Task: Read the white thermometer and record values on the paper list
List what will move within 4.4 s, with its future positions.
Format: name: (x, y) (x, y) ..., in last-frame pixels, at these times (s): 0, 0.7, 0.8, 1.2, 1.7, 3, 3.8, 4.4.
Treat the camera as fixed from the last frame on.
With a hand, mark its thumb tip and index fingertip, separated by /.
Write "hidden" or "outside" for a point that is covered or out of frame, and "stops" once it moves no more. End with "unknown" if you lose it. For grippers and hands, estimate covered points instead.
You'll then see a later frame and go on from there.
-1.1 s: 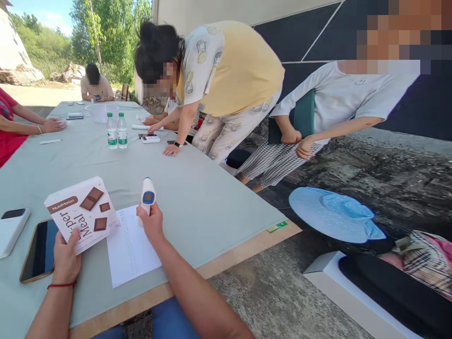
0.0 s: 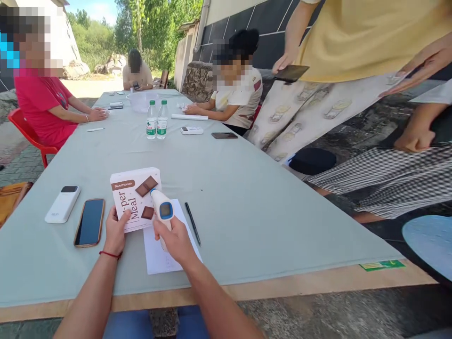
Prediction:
white infrared thermometer: (162, 213) (162, 217) (162, 217) (163, 218) (165, 219) (169, 244) (168, 253) (207, 216)
right hand: (153, 219)/(153, 224) (155, 222)/(154, 225) (154, 222)/(154, 225) (155, 222)/(154, 226) (155, 223)/(156, 231) (155, 251)/(157, 253) (154, 263)/(155, 262) (199, 228)/(202, 217)

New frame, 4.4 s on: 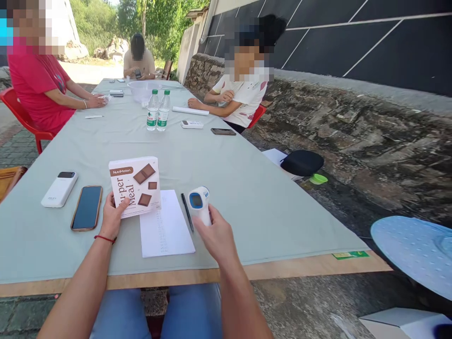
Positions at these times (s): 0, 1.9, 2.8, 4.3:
white infrared thermometer: (201, 206) (217, 211) stops
Super Meal chocolate box: (135, 186) (139, 165) stops
black pen: (187, 212) (185, 229) (185, 199) (185, 202)
left hand: (128, 198)/(120, 190) (127, 185)/(118, 178) (172, 243)/(161, 208) (176, 244)/(167, 213)
right hand: (192, 216)/(196, 207) (168, 226)/(162, 224) (169, 199)/(170, 199) (170, 204)/(169, 205)

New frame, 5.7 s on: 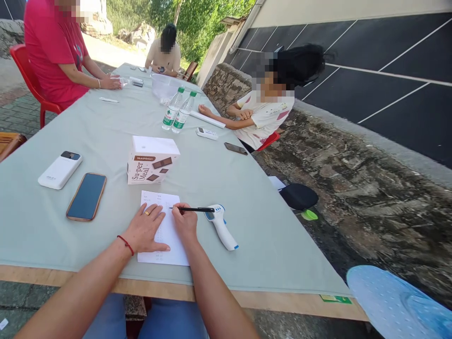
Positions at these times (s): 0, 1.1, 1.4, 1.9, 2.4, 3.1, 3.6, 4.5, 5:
white infrared thermometer: (222, 227) (222, 227) (222, 227) (222, 227) (222, 227) (222, 227) (222, 227) (189, 209) (148, 217)
Super Meal chocolate box: (153, 160) (153, 160) (153, 160) (153, 160) (153, 160) (153, 160) (153, 160) (138, 158) (136, 180)
black pen: (193, 209) (193, 210) (193, 210) (192, 210) (193, 210) (193, 210) (168, 234) (211, 265) (211, 265)
left hand: (170, 250)/(165, 216) (170, 250)/(166, 216) (170, 250)/(166, 216) (170, 250)/(166, 217) (170, 250)/(166, 216) (166, 249)/(161, 214) (137, 246)/(133, 224) (129, 171)/(125, 169) (126, 194)/(127, 189)
right hand: (175, 208)/(173, 208) (175, 208)/(174, 208) (175, 208)/(173, 208) (175, 208)/(174, 209) (176, 208)/(175, 209) (175, 222)/(173, 221) (171, 233)/(168, 227) (183, 215)/(178, 222) (138, 223)/(142, 229)

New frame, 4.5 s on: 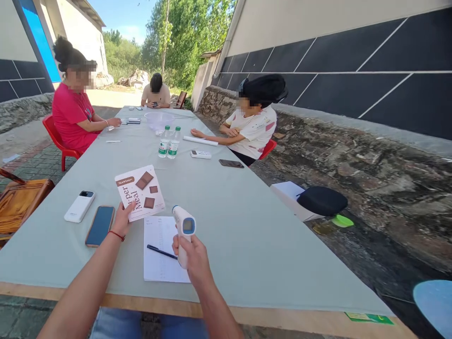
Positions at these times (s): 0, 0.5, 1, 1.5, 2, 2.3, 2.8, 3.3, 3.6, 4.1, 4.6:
white infrared thermometer: (184, 231) (152, 240) (154, 240) (154, 240) (154, 240) (155, 240) (155, 241) (158, 241) (167, 256) (198, 276) (201, 267)
Super Meal chocolate box: (140, 192) (140, 210) (146, 210) (145, 210) (145, 210) (144, 210) (144, 210) (143, 208) (144, 208) (146, 191) (148, 185)
left hand: (135, 202)/(133, 200) (134, 221)/(135, 216) (135, 221)/(136, 214) (135, 222)/(135, 214) (134, 221)/(135, 214) (134, 221)/(135, 214) (134, 221)/(135, 214) (134, 221)/(133, 213) (136, 221)/(132, 211) (139, 201)/(134, 194) (143, 197)/(132, 188)
right hand: (178, 236)/(177, 242) (145, 246)/(149, 251) (147, 243)/(149, 249) (147, 243)/(149, 250) (146, 243)/(149, 251) (147, 243)/(149, 251) (147, 243)/(150, 250) (149, 245)/(150, 250) (152, 270)/(149, 271) (181, 301)/(170, 297) (184, 282)/(175, 280)

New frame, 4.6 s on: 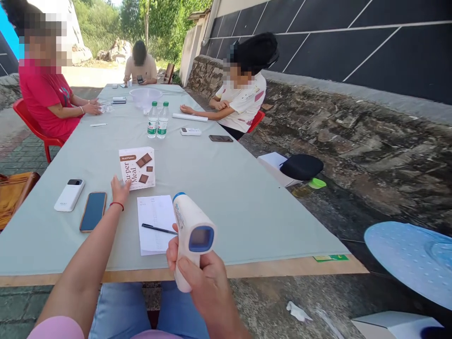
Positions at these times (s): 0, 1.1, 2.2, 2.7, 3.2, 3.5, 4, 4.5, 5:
white infrared thermometer: (191, 238) (197, 215) stops
Super Meal chocolate box: (137, 169) (144, 179) stops
black pen: (159, 229) (160, 227) (182, 211) stops
left hand: (133, 181)/(121, 173) (158, 249)/(147, 210) (160, 250)/(156, 223) (160, 250)/(155, 223) unknown
right hand: (174, 255)/(166, 254) (173, 231)/(173, 234) (168, 212)/(168, 213) stops

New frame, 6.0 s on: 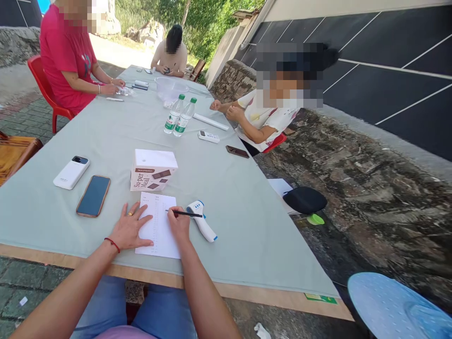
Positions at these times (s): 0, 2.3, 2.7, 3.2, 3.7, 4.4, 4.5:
white infrared thermometer: (202, 220) (193, 211) (179, 221) (167, 226) (170, 223) (157, 227) (157, 227)
Super Meal chocolate box: (153, 170) (151, 170) (146, 184) (150, 191) stops
black pen: (184, 213) (156, 225) (156, 225) hidden hidden hidden hidden
left hand: (152, 245)/(152, 218) (142, 185)/(134, 172) (133, 197)/(125, 185) (136, 206)/(135, 195) (137, 205)/(135, 194) stops
right hand: (171, 211)/(169, 212) (189, 215)/(193, 214) (173, 225)/(168, 226) (159, 229)/(156, 224) (161, 225)/(160, 227) (150, 230)/(150, 237) (149, 229)/(149, 236)

